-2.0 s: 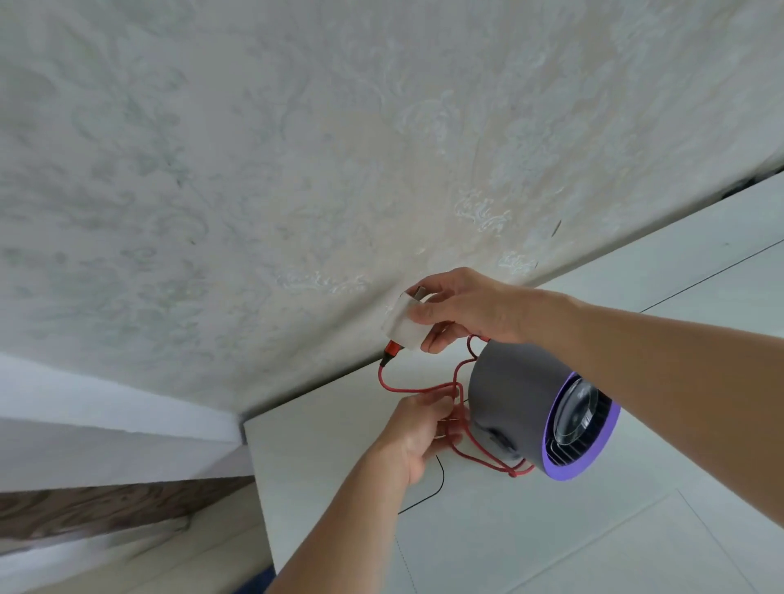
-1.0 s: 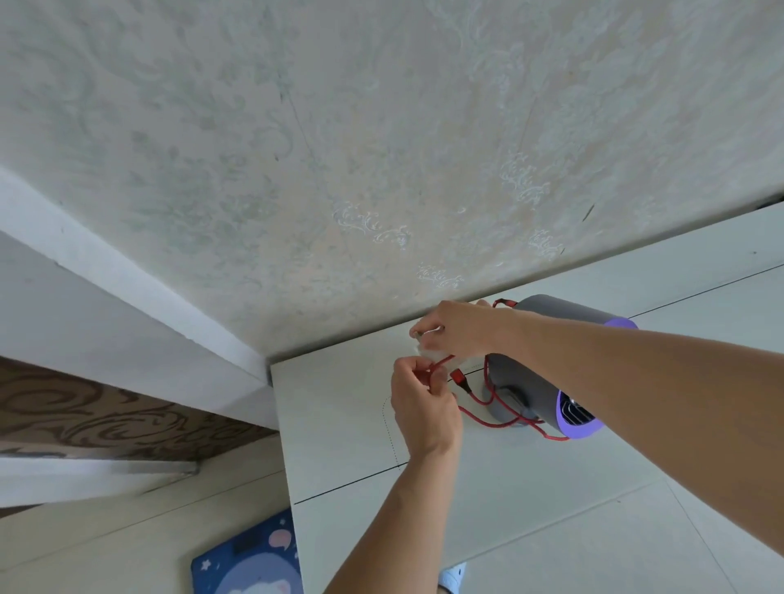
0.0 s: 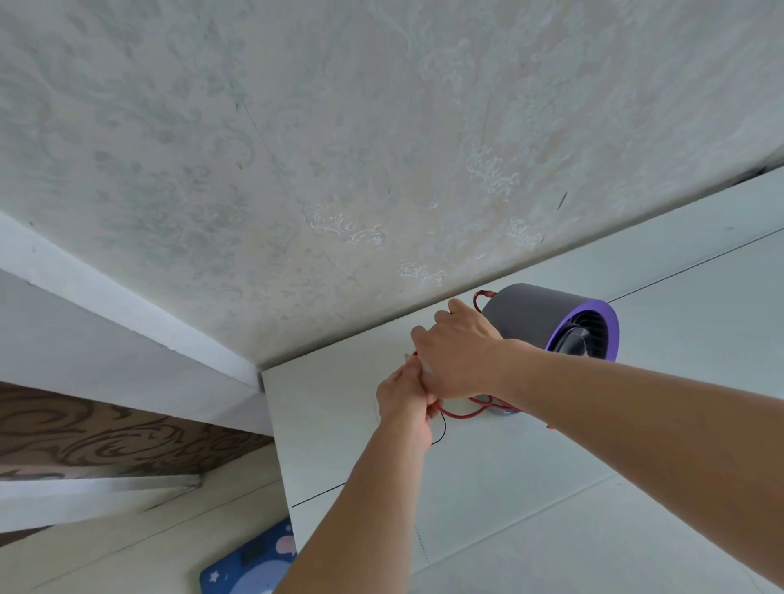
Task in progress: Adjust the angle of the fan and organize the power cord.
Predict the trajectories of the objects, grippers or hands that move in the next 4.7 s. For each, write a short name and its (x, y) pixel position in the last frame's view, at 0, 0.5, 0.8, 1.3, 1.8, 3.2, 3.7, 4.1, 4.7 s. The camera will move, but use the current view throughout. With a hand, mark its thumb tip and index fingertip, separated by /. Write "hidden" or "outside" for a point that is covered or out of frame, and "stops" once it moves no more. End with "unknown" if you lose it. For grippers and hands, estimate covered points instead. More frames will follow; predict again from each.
red power cord with white plug adapter: (456, 412) (422, 369) (437, 396) (552, 459) (698, 445) outside outside outside (761, 145)
left hand: (422, 360)/(434, 368) (427, 383)/(430, 388) (439, 401)/(457, 399) (531, 452)/(561, 485) (679, 463)/(678, 451) outside outside outside (766, 72)/outside
right hand: (415, 364)/(430, 350) (413, 367)/(439, 345) (430, 400)/(453, 378) (544, 463)/(569, 441) (757, 439)/outside outside outside outside (740, 198)/(741, 217)

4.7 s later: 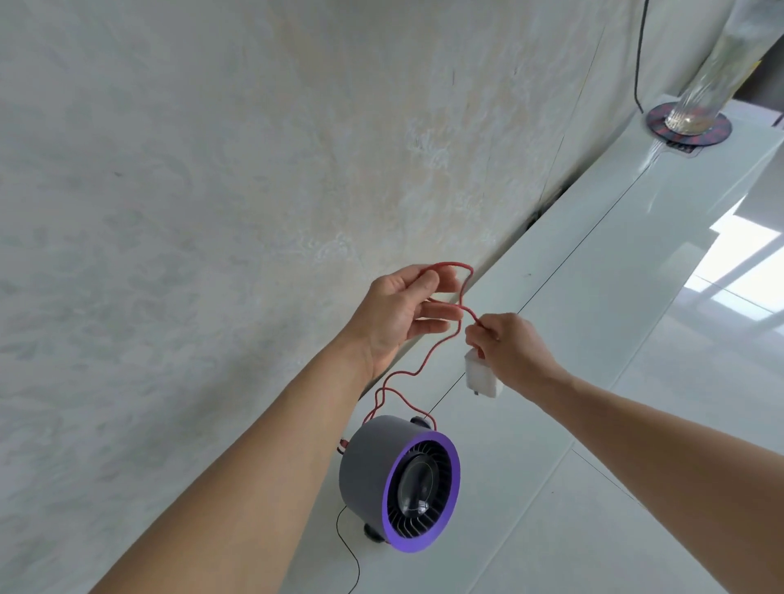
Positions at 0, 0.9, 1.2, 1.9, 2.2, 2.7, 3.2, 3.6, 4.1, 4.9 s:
red power cord with white plug adapter: (461, 309) (479, 359) (474, 364) (434, 391) (422, 375) (413, 346) (381, 326) (340, 352) (361, 517) outside
left hand: (431, 277)/(453, 276) (390, 394)/(405, 391) (401, 391)/(402, 395) (430, 371)/(422, 364) (414, 351)/(410, 348) (388, 351)/(393, 323) (345, 366)/(347, 378) (257, 422)/(260, 440) (265, 542)/(282, 569) (670, 559)/(567, 503)
right hand: (476, 329)/(477, 351) (492, 336)/(483, 348) (487, 339)/(478, 347) (454, 377)/(441, 383) (436, 381)/(421, 350) (411, 322)/(414, 326) (437, 251)/(429, 264) (462, 236)/(453, 256) (425, 352)/(440, 361) (631, 591)/(612, 556)

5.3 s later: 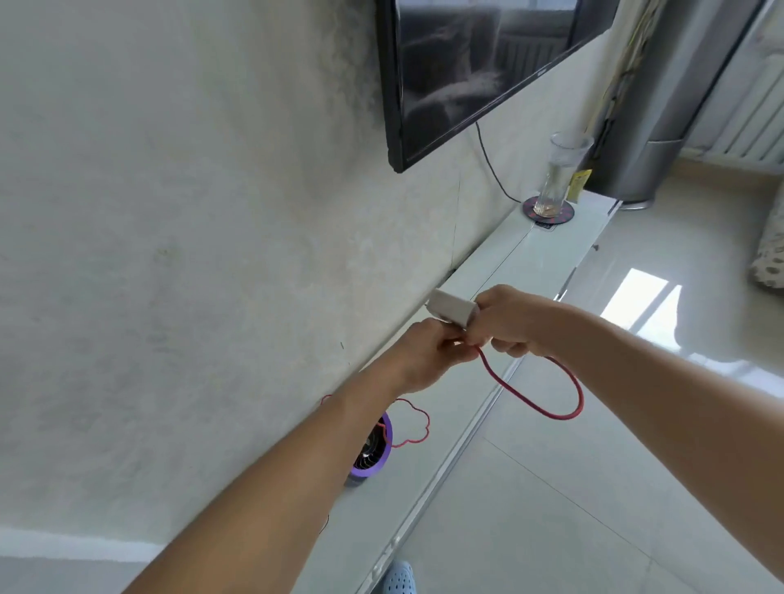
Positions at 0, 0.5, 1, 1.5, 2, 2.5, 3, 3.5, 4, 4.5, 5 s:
red power cord with white plug adapter: (484, 360) (506, 267) (471, 259) (395, 274) (342, 298) (315, 310) (326, 322) (329, 364) (339, 406) (276, 518) (270, 515)
left hand: (474, 348)/(479, 346) (451, 288)/(458, 305) (394, 291)/(383, 311) (283, 297)/(288, 315) (242, 300)/(259, 312) (310, 322)/(319, 334) (284, 333)/(290, 350) (233, 404)/(225, 424) (209, 514)/(196, 541) (225, 517)/(238, 535) (238, 554)/(251, 563)
right hand: (481, 342)/(471, 334) (536, 275)/(524, 259) (544, 232)/(531, 211) (524, 260)/(507, 246) (425, 279)/(418, 281) (315, 308)/(300, 308) (364, 316)/(356, 327) (371, 345)/(370, 358) (365, 386)/(366, 400) (330, 436)/(327, 443) (294, 489)/(287, 496)

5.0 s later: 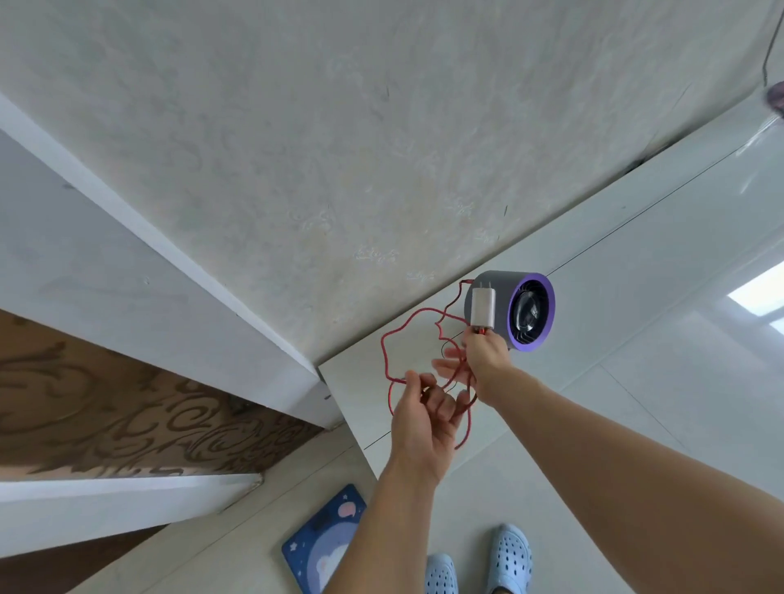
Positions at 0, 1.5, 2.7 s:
left hand: (413, 375)/(435, 386) (469, 336)/(462, 344) (445, 342)/(434, 340)
right hand: (469, 334)/(459, 339) (479, 361)/(482, 372) (478, 359)/(475, 361)

